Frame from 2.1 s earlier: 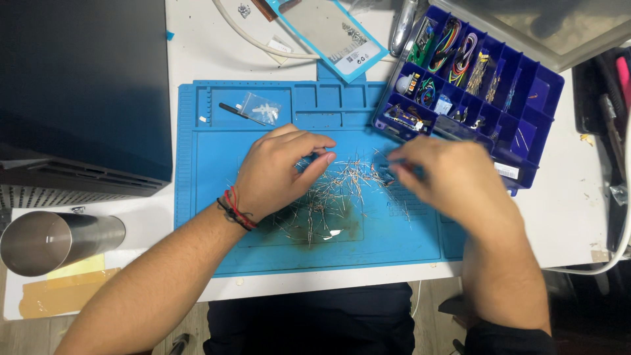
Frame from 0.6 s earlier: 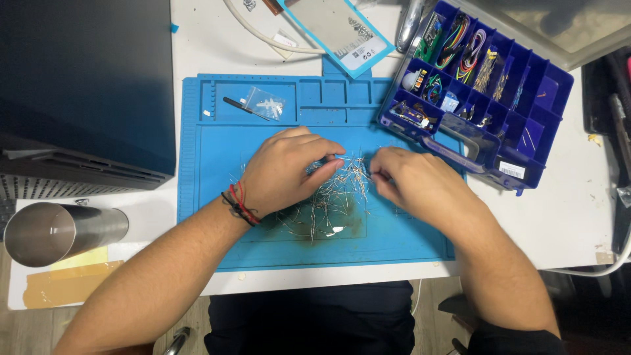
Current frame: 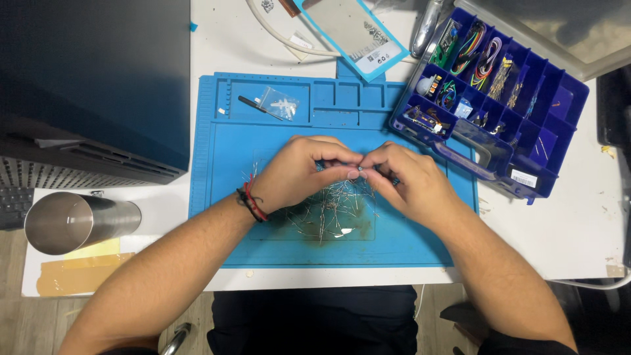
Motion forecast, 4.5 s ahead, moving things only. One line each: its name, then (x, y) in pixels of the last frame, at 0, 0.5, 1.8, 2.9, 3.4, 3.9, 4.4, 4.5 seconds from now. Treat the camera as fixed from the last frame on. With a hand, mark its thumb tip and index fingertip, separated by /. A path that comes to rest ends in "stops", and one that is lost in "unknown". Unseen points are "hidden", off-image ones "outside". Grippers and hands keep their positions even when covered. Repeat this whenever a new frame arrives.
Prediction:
small resistor: (360, 170) (422, 116) hidden hidden hidden hidden hidden hidden
left hand: (356, 174)/(366, 163) (352, 164)/(357, 157) (353, 173)/(368, 142) (354, 175)/(365, 158) (359, 173)/(367, 150) (357, 172)/(361, 165) stops
right hand: (366, 172)/(365, 165) (440, 117)/(429, 110) (364, 175)/(362, 165) (381, 170)/(383, 171) (366, 167)/(363, 165) (369, 164)/(363, 165) (373, 160)/(368, 159) (374, 159)/(369, 159)

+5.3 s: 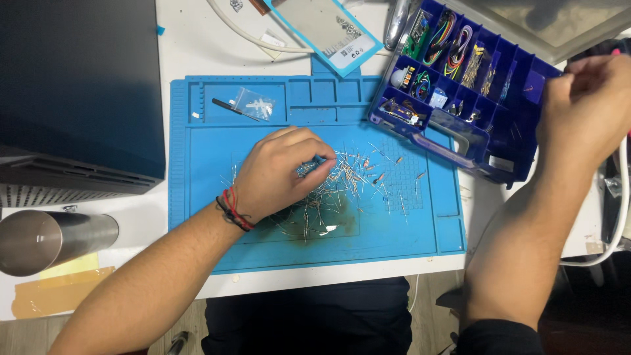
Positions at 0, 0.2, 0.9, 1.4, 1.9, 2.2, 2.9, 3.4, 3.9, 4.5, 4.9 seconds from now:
blue resistor: (570, 75) (550, 78) hidden hidden hidden hidden hidden hidden hidden hidden hidden
blue resistor: hidden hidden (344, 171) (349, 173) (412, 119) (566, 69) (528, 98) stops
dark brown resistor: (380, 178) (380, 178) (380, 178) (380, 178) (380, 178) (380, 178) (380, 178) (375, 181) (374, 177) (486, 108) hidden
left hand: (329, 161)/(329, 164) (333, 164)/(334, 162) (343, 175)/(343, 169) (342, 177)/(344, 170) (332, 192)/(330, 181) (329, 184)/(323, 181) stops
right hand: (569, 84)/(574, 71) (555, 83)/(553, 76) (346, 166)/(346, 166) (349, 169)/(355, 172) (412, 119)/(428, 133) (565, 70)/(569, 82) (405, 191)/(403, 185) (382, 184)/(381, 179) (377, 182)/(382, 178) (492, 117)/(493, 108) (433, 136)/(432, 131)

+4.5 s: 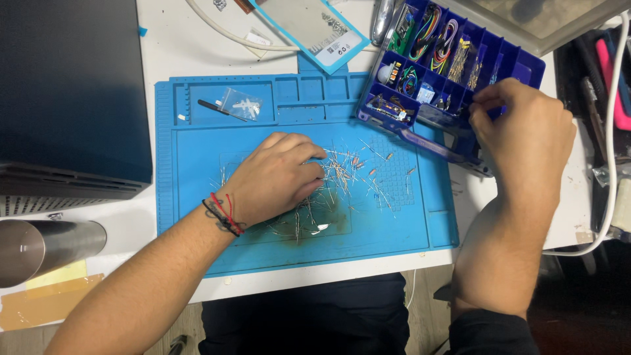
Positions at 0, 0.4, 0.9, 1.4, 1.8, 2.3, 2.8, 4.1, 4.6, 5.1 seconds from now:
small resistor: hidden hidden hidden (330, 176) (336, 156) (330, 160) (329, 161) (466, 71) (495, 63) hidden
left hand: (320, 183)/(317, 179) (321, 181)/(315, 176) (313, 177)/(309, 172) (318, 182)/(312, 169) (327, 178)/(325, 154) (324, 164)/(331, 164) (323, 167)/(330, 163) (320, 162)/(318, 152) (321, 164)/(319, 155) (306, 156)/(312, 151)
right hand: (480, 111)/(481, 102) (421, 132)/(420, 127) (342, 185)/(340, 166) (336, 180)/(338, 170) (340, 154)/(340, 155) (336, 156)/(332, 153) (334, 157)/(332, 157) (465, 73)/(472, 66) (503, 65)/(500, 54) (510, 69)/(495, 50)

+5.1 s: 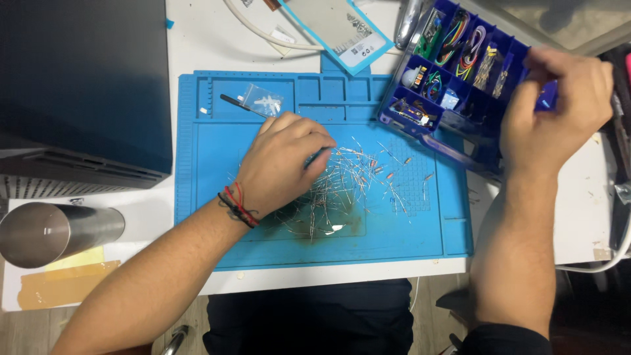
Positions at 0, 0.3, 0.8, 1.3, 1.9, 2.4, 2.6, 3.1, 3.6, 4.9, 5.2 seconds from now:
blue resistor: hidden hidden hidden hidden (347, 159) (352, 166) (352, 172) (354, 173) (354, 179) (354, 167) (353, 169)
left hand: (326, 156)/(333, 151) (326, 163)/(326, 155) (329, 165)/(322, 166) (336, 162)/(326, 161) (340, 161)/(336, 156) (343, 165)/(341, 166) (345, 170)/(343, 166) (348, 173)/(344, 170) (350, 178)/(347, 176) (347, 170)/(352, 166) (345, 168)/(350, 166)
right hand: (543, 79)/(529, 59) (390, 143)/(379, 139) (354, 157)/(351, 155) (341, 174)/(345, 161) (349, 160)/(355, 160) (352, 164)/(357, 166) (351, 169)/(360, 172) (354, 168)/(360, 170) (352, 175)/(357, 177) (353, 166)/(359, 165) (352, 167)/(357, 167)

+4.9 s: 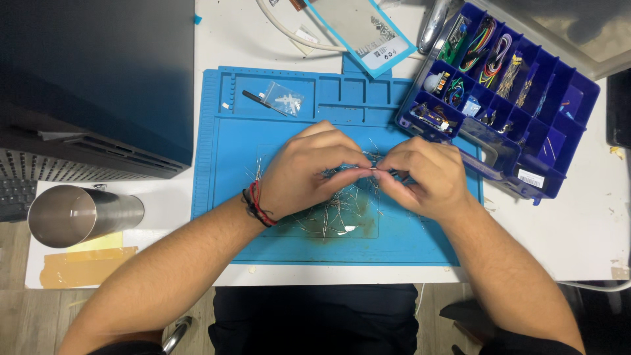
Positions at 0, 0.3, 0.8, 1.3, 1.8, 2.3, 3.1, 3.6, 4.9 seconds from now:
blue resistor: (373, 169) (372, 170) (372, 169) (381, 171) (571, 80) (573, 85) hidden hidden hidden
left hand: (366, 171)/(371, 168) (364, 169)/(369, 167) (363, 169)/(367, 168) (363, 168)/(371, 157) (363, 161)/(365, 154) (353, 155)/(359, 152) (340, 168)/(332, 171) (342, 167)/(336, 171) (361, 171)/(362, 172)
right hand: (372, 168)/(377, 167) (371, 169)/(375, 169) (376, 168)/(380, 169) (380, 167)/(387, 170) (575, 87)/(583, 89) (573, 100)/(580, 72) (376, 164)/(379, 162) (368, 172)/(378, 174) (371, 168)/(377, 171)

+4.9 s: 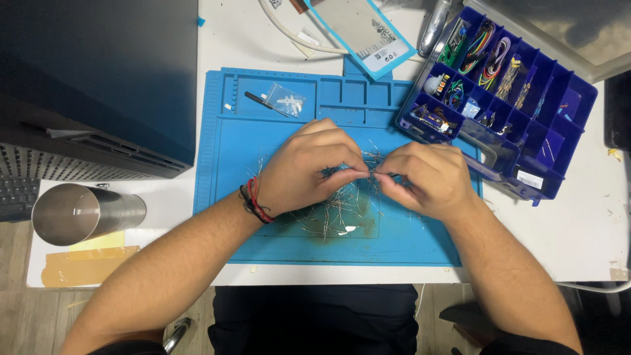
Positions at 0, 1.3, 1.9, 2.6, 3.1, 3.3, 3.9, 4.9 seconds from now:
blue resistor: (372, 174) (376, 174) (379, 177) (396, 173) (584, 83) (565, 87) hidden hidden
left hand: (363, 171)/(364, 171) (369, 174)/(375, 167) (369, 176)/(374, 178) (369, 169)/(376, 161) (366, 165)/(372, 150) (365, 164)/(370, 152) (350, 155)/(366, 151) (348, 164)/(350, 157)
right hand: (373, 168)/(378, 170) (377, 170)/(381, 169) (380, 172)/(388, 172) (392, 170)/(401, 171) (583, 90)/(592, 99) (571, 94)/(579, 98) (545, 92)/(546, 73) (376, 159)/(383, 160)

